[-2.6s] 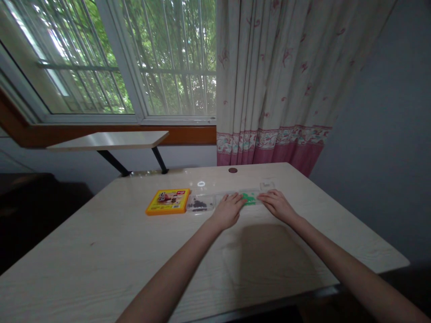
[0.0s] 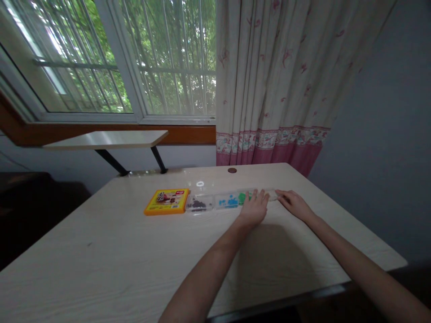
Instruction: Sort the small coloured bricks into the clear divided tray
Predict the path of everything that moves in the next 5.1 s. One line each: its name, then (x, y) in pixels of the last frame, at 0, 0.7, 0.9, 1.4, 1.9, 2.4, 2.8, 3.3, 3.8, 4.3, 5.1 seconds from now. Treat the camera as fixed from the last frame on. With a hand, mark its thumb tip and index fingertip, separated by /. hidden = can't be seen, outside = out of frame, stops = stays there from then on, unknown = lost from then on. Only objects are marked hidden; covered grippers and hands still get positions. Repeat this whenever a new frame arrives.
yellow plastic case with picture label: (167, 201) (170, 201) (170, 201) (170, 202) (169, 202) (170, 204) (178, 204) (186, 203) (204, 204) (207, 205) (224, 203)
clear box of black bricks: (200, 204) (200, 204) (200, 204) (199, 203) (198, 205) (194, 232) (184, 229) (188, 227) (202, 225) (207, 225) (219, 222)
clear box of blue bricks: (227, 201) (227, 201) (227, 201) (227, 201) (227, 201) (227, 201) (227, 201) (224, 201) (216, 190) (208, 199) (224, 199)
clear box of green bricks: (246, 196) (246, 196) (246, 196) (246, 196) (246, 196) (246, 196) (246, 196) (246, 196) (246, 196) (246, 196) (223, 191)
left hand: (267, 210)/(270, 195) (163, 203)/(163, 197) (161, 205)/(162, 197) (161, 209)/(161, 199) (162, 215)/(159, 199) (163, 215)/(162, 203) (174, 231)/(176, 209) (186, 242)/(188, 210) (199, 240)/(203, 206) (198, 240)/(196, 201) (218, 238)/(209, 194)
right hand: (279, 198)/(275, 192) (243, 206)/(238, 199) (208, 208)/(205, 196) (202, 212)/(200, 200) (200, 214)/(198, 201) (199, 243)/(194, 225) (189, 239)/(184, 222) (221, 216)/(216, 191) (213, 199)/(211, 182) (212, 208)/(207, 188) (227, 199)/(224, 182)

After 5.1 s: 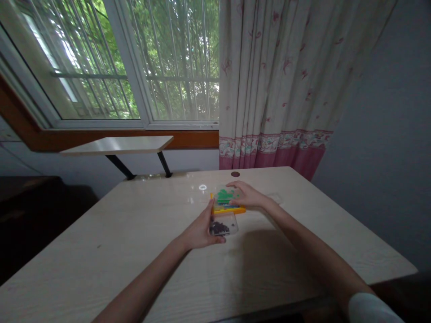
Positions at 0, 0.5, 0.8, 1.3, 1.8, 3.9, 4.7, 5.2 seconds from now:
yellow plastic case with picture label: (228, 206) (229, 207) (229, 207) (229, 207) (229, 207) (257, 201) (298, 198) (303, 197)
clear box of black bricks: (223, 225) (223, 225) (226, 223) (235, 221) (238, 200) (257, 189) (303, 184) (309, 184)
clear box of blue bricks: (228, 203) (229, 203) (229, 203) (229, 203) hidden (258, 198) (300, 194) (306, 194)
clear box of green bricks: (227, 195) (228, 195) (228, 195) (228, 195) (228, 195) (256, 194) (300, 190) (305, 189)
small clear box for yellow bricks: (273, 197) (273, 197) (272, 199) (263, 188) (264, 185) (256, 181) (305, 177) (312, 176)
left hand: (222, 242)/(213, 198) (220, 242)/(210, 197) (223, 242)/(215, 195) (233, 234)/(223, 198) (231, 212)/(230, 197) (250, 221)/(249, 204) (307, 215)/(289, 199) (312, 218)/(293, 199)
right hand: (231, 203)/(227, 186) (265, 205)/(260, 187) (273, 206)/(269, 194) (258, 191)/(258, 181) (259, 185)/(260, 176) (271, 208)/(266, 195) (313, 203)/(311, 194) unknown

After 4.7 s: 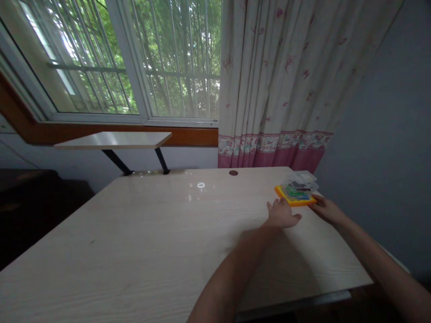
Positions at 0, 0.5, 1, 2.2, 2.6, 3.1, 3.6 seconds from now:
left hand: (303, 215)/(286, 199) (308, 219)/(290, 199) (227, 216)/(221, 204) unknown

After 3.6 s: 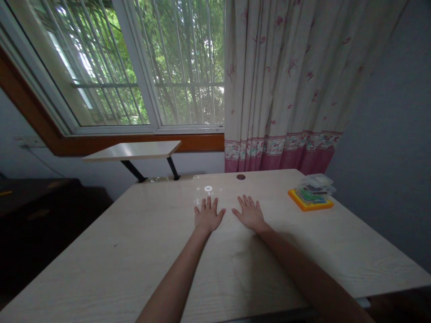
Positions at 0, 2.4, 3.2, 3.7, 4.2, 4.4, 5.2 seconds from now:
yellow plastic case with picture label: (310, 202) (310, 202) (310, 202) (310, 202) (310, 202) (301, 204) (258, 201)
clear box of black bricks: (318, 188) (318, 188) (318, 188) (318, 188) (318, 188) (306, 192) (259, 190)
clear box of blue bricks: (314, 198) (314, 198) (314, 198) (314, 198) (314, 198) (304, 201) (259, 198)
clear box of green bricks: (315, 194) (315, 194) (315, 194) (315, 194) (315, 194) (304, 197) (259, 194)
small clear box for yellow bricks: (320, 180) (320, 180) (320, 180) (320, 180) (320, 180) (306, 186) (256, 188)

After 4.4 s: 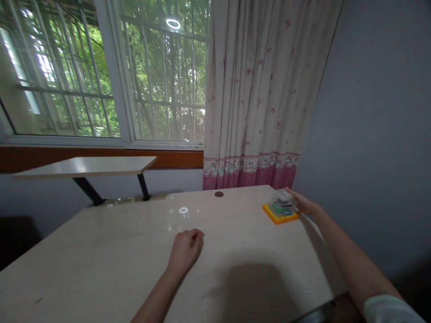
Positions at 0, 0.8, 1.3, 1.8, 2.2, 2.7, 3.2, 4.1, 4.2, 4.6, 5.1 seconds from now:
yellow plastic case with picture label: (281, 214) (242, 216) (199, 227) stops
clear box of black bricks: (284, 202) (243, 204) (199, 211) (196, 212) stops
clear box of blue bricks: (283, 212) (243, 213) (201, 220) stops
clear box of green bricks: (283, 207) (242, 208) (200, 216) (196, 217) stops
small clear box for yellow bricks: (284, 195) (243, 197) (196, 203) (150, 203) (125, 232) (130, 234) (138, 233) stops
left hand: (200, 235)/(203, 237) (200, 235)/(204, 236) (198, 209)/(197, 195) (157, 205)/(142, 197) (121, 227)/(117, 219) (137, 237)/(132, 222) (143, 236)/(140, 221) (126, 236)/(130, 223) (124, 235)/(128, 222) (129, 237)/(134, 227) (129, 238)/(135, 228)
right hand: (286, 189)/(280, 198) (244, 191)/(241, 203) (197, 195)/(192, 202) (201, 190)/(201, 188) (138, 234)/(138, 220) (138, 243)/(138, 225) (141, 244)/(138, 227) (152, 237)/(149, 222) (152, 237)/(149, 222) (153, 236)/(151, 220) (151, 237)/(151, 219)

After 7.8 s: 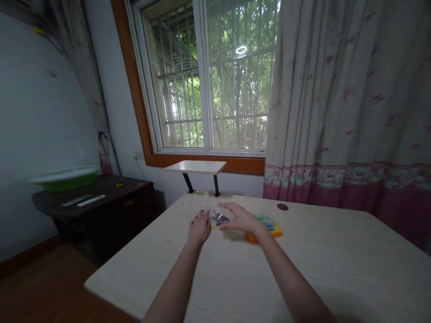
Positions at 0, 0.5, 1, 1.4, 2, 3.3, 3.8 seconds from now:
left hand: (209, 222)/(209, 212) (207, 215)/(208, 209) (213, 216)/(220, 208) (208, 212)/(219, 209) (225, 220)/(221, 207) (221, 220)/(220, 207) unknown
right hand: (220, 230)/(219, 205) (217, 228)/(224, 209) (224, 227)/(226, 207) (224, 227)/(226, 207) (225, 229)/(225, 209) (224, 232)/(225, 209) (226, 230)/(224, 214)

